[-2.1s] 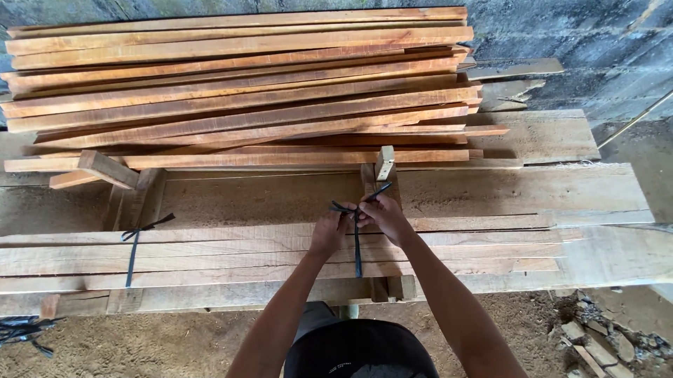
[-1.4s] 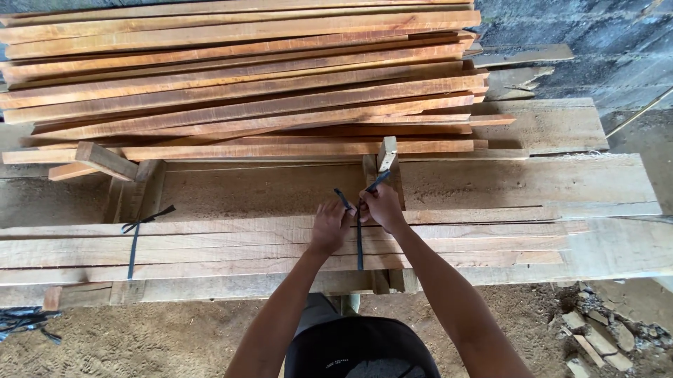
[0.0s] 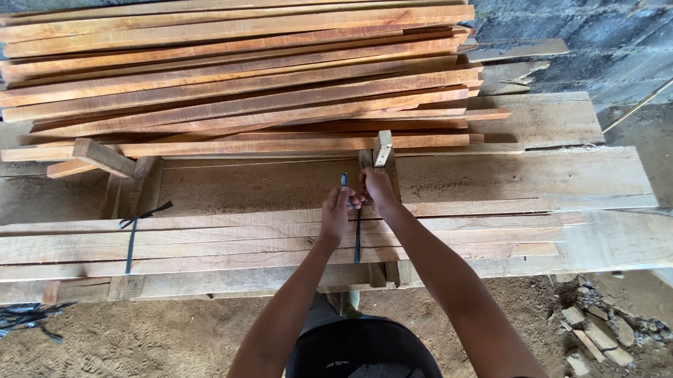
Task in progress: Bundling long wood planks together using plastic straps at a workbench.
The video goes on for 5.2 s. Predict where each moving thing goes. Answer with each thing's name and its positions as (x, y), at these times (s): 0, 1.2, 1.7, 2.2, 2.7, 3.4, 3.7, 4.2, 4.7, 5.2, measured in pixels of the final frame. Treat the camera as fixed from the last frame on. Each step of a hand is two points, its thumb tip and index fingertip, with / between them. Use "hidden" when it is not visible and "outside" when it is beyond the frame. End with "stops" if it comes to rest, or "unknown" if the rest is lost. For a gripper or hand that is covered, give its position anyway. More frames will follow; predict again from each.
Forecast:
left hand: (345, 185)/(355, 193) (341, 204)/(352, 214) (342, 205)/(354, 215) (341, 205)/(349, 217) (338, 207)/(342, 221) (340, 214)/(347, 224) (343, 214)/(350, 228) (347, 215)/(358, 226) (344, 213)/(351, 229) (349, 215)/(361, 225)
right hand: (363, 173)/(360, 181) (332, 166)/(338, 176) (346, 156)/(342, 172) (366, 178)/(363, 188) (340, 172)/(343, 189) (343, 175)/(346, 188) (344, 184)/(350, 194) (342, 181)/(344, 192) (347, 185)/(349, 190) (342, 185)/(345, 196)

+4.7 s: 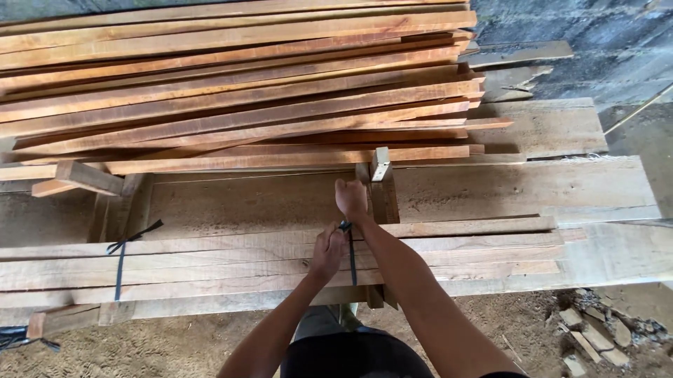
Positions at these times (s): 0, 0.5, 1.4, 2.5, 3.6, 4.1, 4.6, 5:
left hand: (337, 229)/(344, 245) (342, 231)/(355, 241) (341, 233)/(348, 245) (340, 232)/(351, 243) (343, 208)/(341, 218) (332, 199)/(339, 208) (346, 221)/(343, 237) (341, 211)/(348, 225)
right hand: (342, 195)/(343, 200) (336, 194)/(340, 206) (333, 192)/(339, 203) (337, 201)/(341, 204) (367, 214)/(358, 226) (346, 230)/(348, 238) (352, 225)/(360, 243) (360, 221)/(356, 240)

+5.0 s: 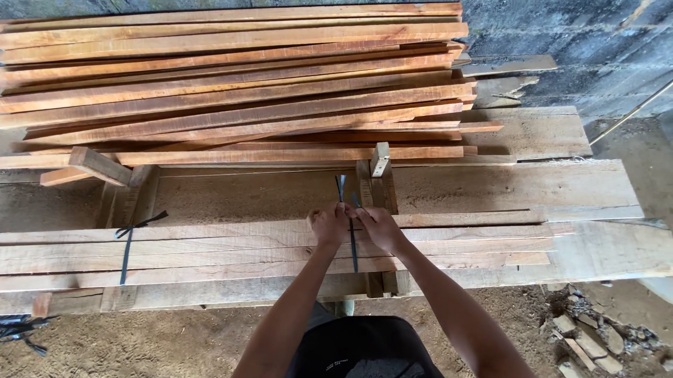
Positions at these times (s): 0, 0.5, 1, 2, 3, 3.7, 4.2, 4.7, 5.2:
left hand: (341, 201)/(347, 216) (354, 205)/(353, 213) (357, 213)/(352, 205) (357, 206)/(351, 211) (354, 220)/(340, 215) stops
right hand: (359, 207)/(355, 226) (368, 203)/(366, 220) (356, 189)/(357, 207) (358, 219)/(354, 202) (356, 214)/(355, 211) (357, 213)/(353, 212) (358, 214)/(355, 218) (358, 212)/(354, 215) (362, 210)/(364, 212)

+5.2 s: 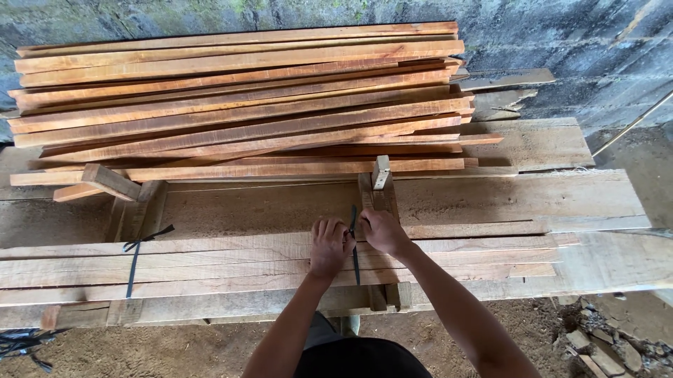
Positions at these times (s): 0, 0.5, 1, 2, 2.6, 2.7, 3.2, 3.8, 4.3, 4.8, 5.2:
bundle of pale wood planks: (254, 262) (254, 262) (254, 262) (254, 262) (265, 261) (266, 261) (255, 264) (253, 264) (255, 251) (252, 219) (259, 219)
black plastic strap: (355, 246) (353, 246) (353, 245) (351, 242) (368, 268) (370, 274) (340, 225) (352, 238) (358, 229) (364, 220) (368, 212)
left hand: (349, 232)/(345, 233) (346, 236)/(344, 239) (350, 235)/(348, 233) (340, 232)/(341, 235) (269, 239)/(260, 236) (254, 245)/(240, 236) (193, 262)/(186, 236) (182, 284)/(194, 261) (171, 281)/(204, 233) (185, 240)/(172, 196) (243, 239)/(238, 195)
right hand: (359, 223)/(361, 225) (365, 214)/(370, 212) (348, 197)/(346, 205) (342, 196)/(343, 204) (341, 211)/(349, 218) (341, 217)/(349, 219) (341, 243)/(347, 223) (354, 282)/(335, 250) (365, 274)/(343, 228) (344, 233)/(351, 183) (262, 233)/(250, 192)

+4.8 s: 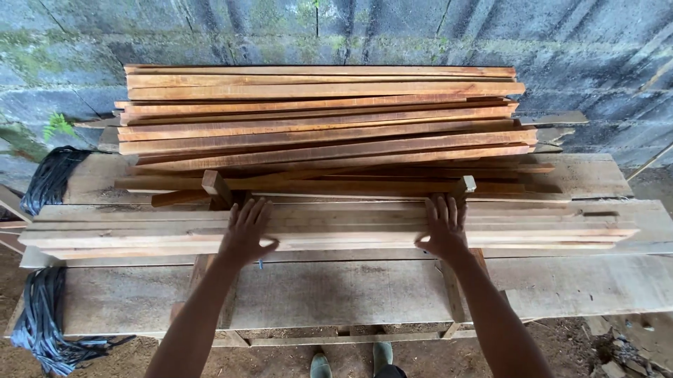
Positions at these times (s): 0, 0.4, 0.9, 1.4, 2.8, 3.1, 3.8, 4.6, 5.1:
bundle of pale wood planks: (342, 227) (343, 228) (342, 227) (343, 229) (343, 230) (345, 229) (356, 230) (364, 231) (366, 231)
left hand: (276, 245)/(271, 202) (323, 248)/(326, 205) (281, 248)/(283, 209) (283, 247)/(287, 209) (283, 242)/(284, 213) (352, 245)/(353, 210) (383, 247)/(389, 212) (389, 245)/(387, 212) (441, 243)/(439, 210)
right hand: (419, 244)/(428, 198) (343, 242)/(338, 203) (402, 243)/(396, 206) (402, 244)/(401, 209) (401, 243)/(400, 209) (403, 241)/(402, 210) (489, 242)/(482, 206) (521, 244)/(526, 216) (523, 244)/(526, 214)

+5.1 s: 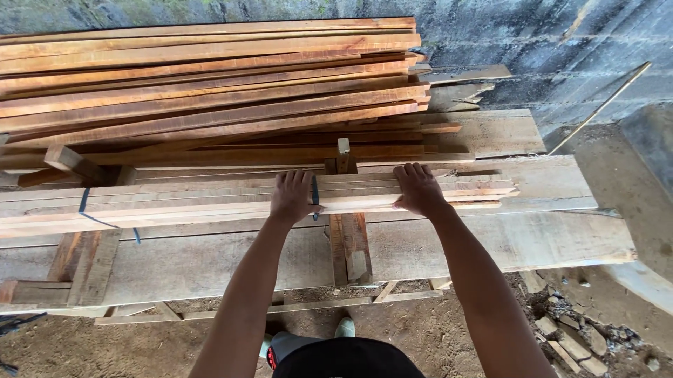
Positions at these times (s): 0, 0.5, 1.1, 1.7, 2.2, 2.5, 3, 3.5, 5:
left hand: (316, 211)/(309, 176) (318, 209)/(308, 175) (320, 209)/(309, 176) (319, 210)/(310, 177) (320, 209)/(311, 176) (322, 209)/(311, 177) (320, 209)/(310, 176) (320, 209)/(310, 176) (207, 224)/(200, 187)
right hand: (399, 208)/(398, 175) (413, 204)/(415, 178) (413, 203)/(415, 177) (414, 202)/(414, 175) (415, 202)/(414, 177) (416, 202)/(415, 176) (415, 203)/(415, 176) (412, 204)/(414, 177) (321, 214)/(327, 178)

